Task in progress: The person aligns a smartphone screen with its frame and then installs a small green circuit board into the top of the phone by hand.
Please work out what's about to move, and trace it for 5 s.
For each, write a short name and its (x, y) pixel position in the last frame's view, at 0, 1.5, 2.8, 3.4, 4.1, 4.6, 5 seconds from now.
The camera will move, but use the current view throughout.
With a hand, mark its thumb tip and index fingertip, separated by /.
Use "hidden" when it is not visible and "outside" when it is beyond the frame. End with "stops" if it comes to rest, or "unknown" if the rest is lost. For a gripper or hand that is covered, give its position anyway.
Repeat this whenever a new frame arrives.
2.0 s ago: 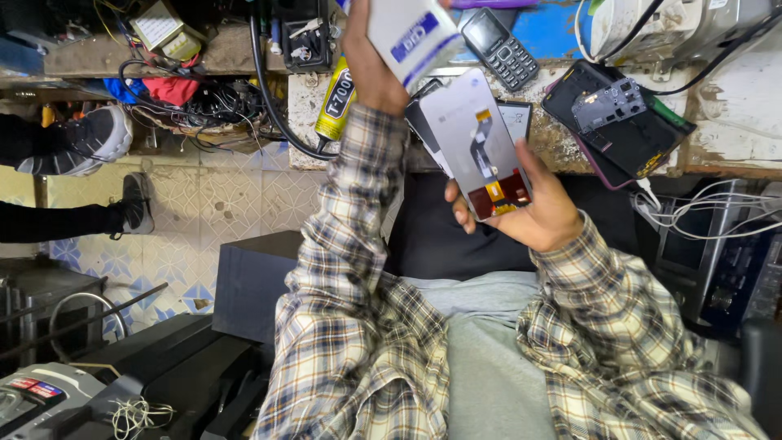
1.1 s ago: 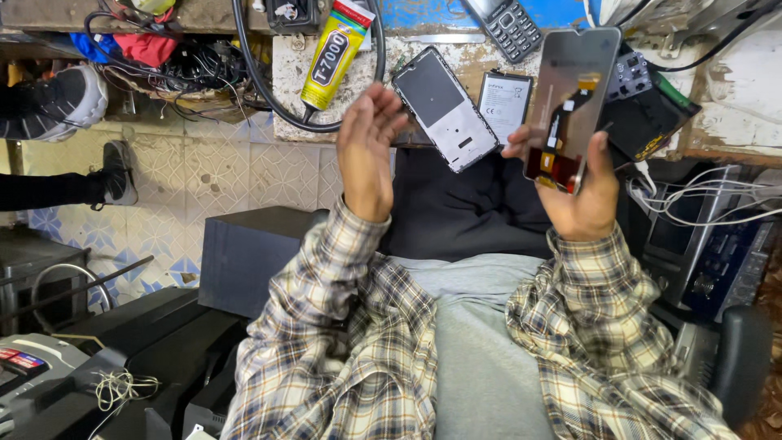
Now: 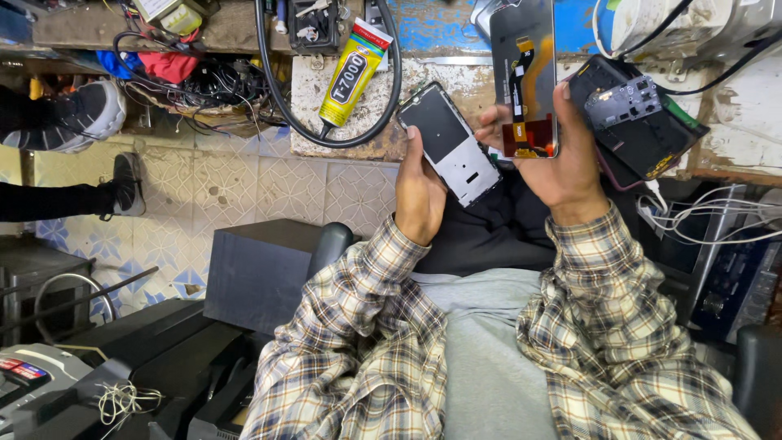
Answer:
smartphone screen with orange flex cable: (525, 76) (556, 88) (522, 104) (496, 122) (474, 136) (477, 135) (464, 135)
smartphone frame: (448, 143) (387, 106) (373, 113) (341, 116) (330, 121) stops
left hand: (410, 132)/(436, 115) (368, 122)/(440, 97) (375, 128)/(429, 97) (367, 132)/(418, 98) stops
right hand: (563, 88)/(496, 106) (549, 131)/(548, 115) (507, 152)/(537, 105) (482, 164)/(513, 124) (461, 176)/(496, 133) (471, 175)/(492, 129) (462, 187)/(469, 142)

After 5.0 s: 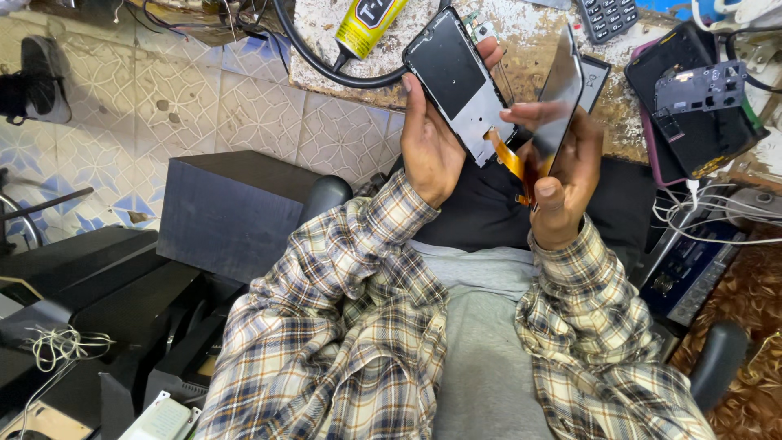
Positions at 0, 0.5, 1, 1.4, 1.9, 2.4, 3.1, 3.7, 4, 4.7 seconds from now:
smartphone screen with orange flex cable: (556, 110) (545, 104) (547, 86) (514, 80) (509, 83) (502, 85) (489, 90) (476, 93) (472, 90) (482, 92)
smartphone frame: (458, 87) (457, 87) (462, 88) (460, 87) (463, 97) (464, 100) (475, 100) (458, 100) stops
left hand: (406, 78)/(477, 45) (407, 78)/(476, 44) (413, 84)/(485, 48) (414, 90)/(450, 54) (421, 89)/(484, 57) (425, 88)/(484, 55) (440, 96)/(454, 75) (428, 91)/(459, 61) (427, 89)/(465, 58) (423, 83)/(468, 57)
right hand: (549, 182)/(548, 117) (537, 167)/(554, 99) (523, 132)/(568, 79) (494, 131)/(546, 72) (493, 134)/(538, 75) (485, 135)/(532, 75) (472, 135)/(517, 76) (463, 136)/(508, 80) (460, 140)/(504, 81) (470, 141)/(515, 84)

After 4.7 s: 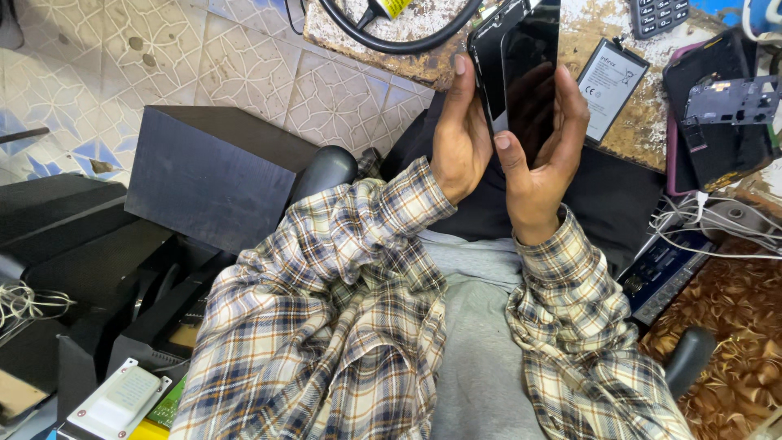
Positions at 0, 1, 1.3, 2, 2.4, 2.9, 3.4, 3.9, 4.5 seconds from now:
smartphone screen with orange flex cable: (528, 79) (518, 82) (519, 80) (525, 81) (527, 84) (519, 87) stops
smartphone frame: (490, 79) (508, 84) (511, 82) (522, 84) (527, 86) (519, 88) stops
left hand: (458, 60)/(510, 38) (465, 61)/(545, 40) (472, 62)/(544, 36) (474, 54)/(550, 34) (514, 61)/(575, 47) (462, 37)/(554, 26) (466, 38)/(549, 27) (466, 42)/(547, 31) (510, 53)/(561, 34)
right hand: (507, 132)/(564, 75) (497, 137)/(552, 76) (496, 135)/(552, 76) (493, 126)/(549, 83) (501, 127)/(547, 85) (580, 139)/(583, 108) (549, 145)/(565, 112) (521, 152)/(553, 112) (520, 153)/(553, 115)

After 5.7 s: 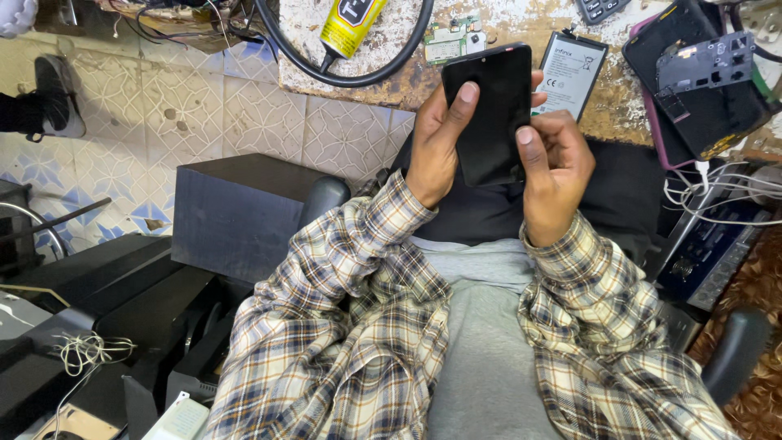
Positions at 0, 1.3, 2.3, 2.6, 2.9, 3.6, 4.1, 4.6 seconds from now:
smartphone screen with orange flex cable: (491, 115) (495, 129) (480, 126) (472, 115) (472, 115) (468, 108) (478, 96) (472, 92)
smartphone frame: (491, 115) (495, 129) (480, 126) (472, 115) (472, 115) (468, 108) (478, 96) (472, 92)
left hand: (475, 89)/(509, 60) (477, 90)/(498, 65) (445, 69)/(440, 106) (430, 59)/(487, 63) (428, 60)/(487, 63) (438, 63)/(472, 48) (458, 83)/(476, 42) (453, 82)/(459, 39)
right hand: (527, 127)/(526, 136) (542, 66)/(541, 68) (537, 84)/(537, 75) (512, 128)/(511, 128) (510, 129)/(511, 129) (513, 149)/(513, 140) (522, 141)/(522, 132) (488, 162)/(490, 140)

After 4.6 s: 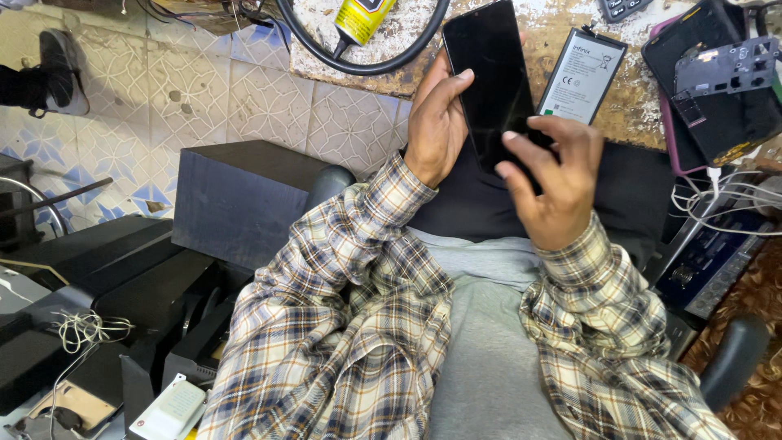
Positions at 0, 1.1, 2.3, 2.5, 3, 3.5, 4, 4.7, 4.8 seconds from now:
smartphone screen with orange flex cable: (491, 86) (489, 88) (448, 106) (444, 103) stops
smartphone frame: (491, 86) (489, 88) (453, 103) (447, 100) stops
left hand: (472, 74)/(480, 30) (465, 58)/(486, 33) (436, 77)/(423, 34) (431, 79)/(416, 30) (424, 77)/(416, 30) stops
right hand: (503, 158)/(507, 136) (517, 131)/(535, 96) (491, 69)/(510, 6) (485, 71)/(496, 17) (514, 21)/(504, 26) (491, 43)/(494, 51) (487, 9)/(491, 17) (494, 6)/(486, 8) (491, 7)/(486, 12)

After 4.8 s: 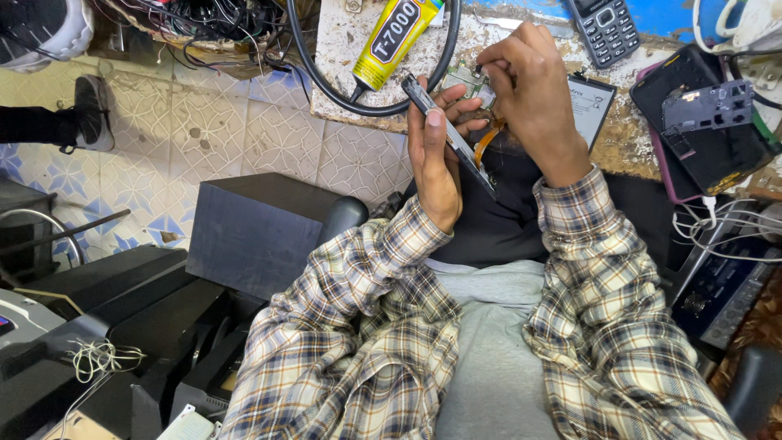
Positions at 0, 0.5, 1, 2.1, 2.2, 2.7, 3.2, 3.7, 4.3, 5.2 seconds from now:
smartphone frame: (450, 138) (451, 136) (453, 137) (451, 141) (450, 141) (462, 142) (468, 143) (476, 146) (492, 159) (497, 155)
small green circuit board: (470, 86) (469, 84) (470, 86) (496, 87) (503, 91) (499, 99) (500, 103) (504, 104) (510, 111) (503, 104)
left hand: (433, 115)/(426, 77) (434, 114)/(427, 78) (436, 115)/(425, 76) (437, 121)/(439, 81) (432, 120)/(441, 81) (433, 125)/(467, 95) (430, 120)/(482, 110) (445, 119)/(501, 129) (473, 127)/(505, 98) (463, 116)/(521, 116)
right hand: (489, 59)/(485, 63) (479, 62)/(484, 65) (495, 74)/(501, 77) (518, 72)/(519, 67) (522, 74)/(522, 68) (519, 88)/(516, 88) (527, 89)/(528, 85) (526, 89)/(524, 86) (492, 87)/(493, 84) (520, 95)/(528, 73)

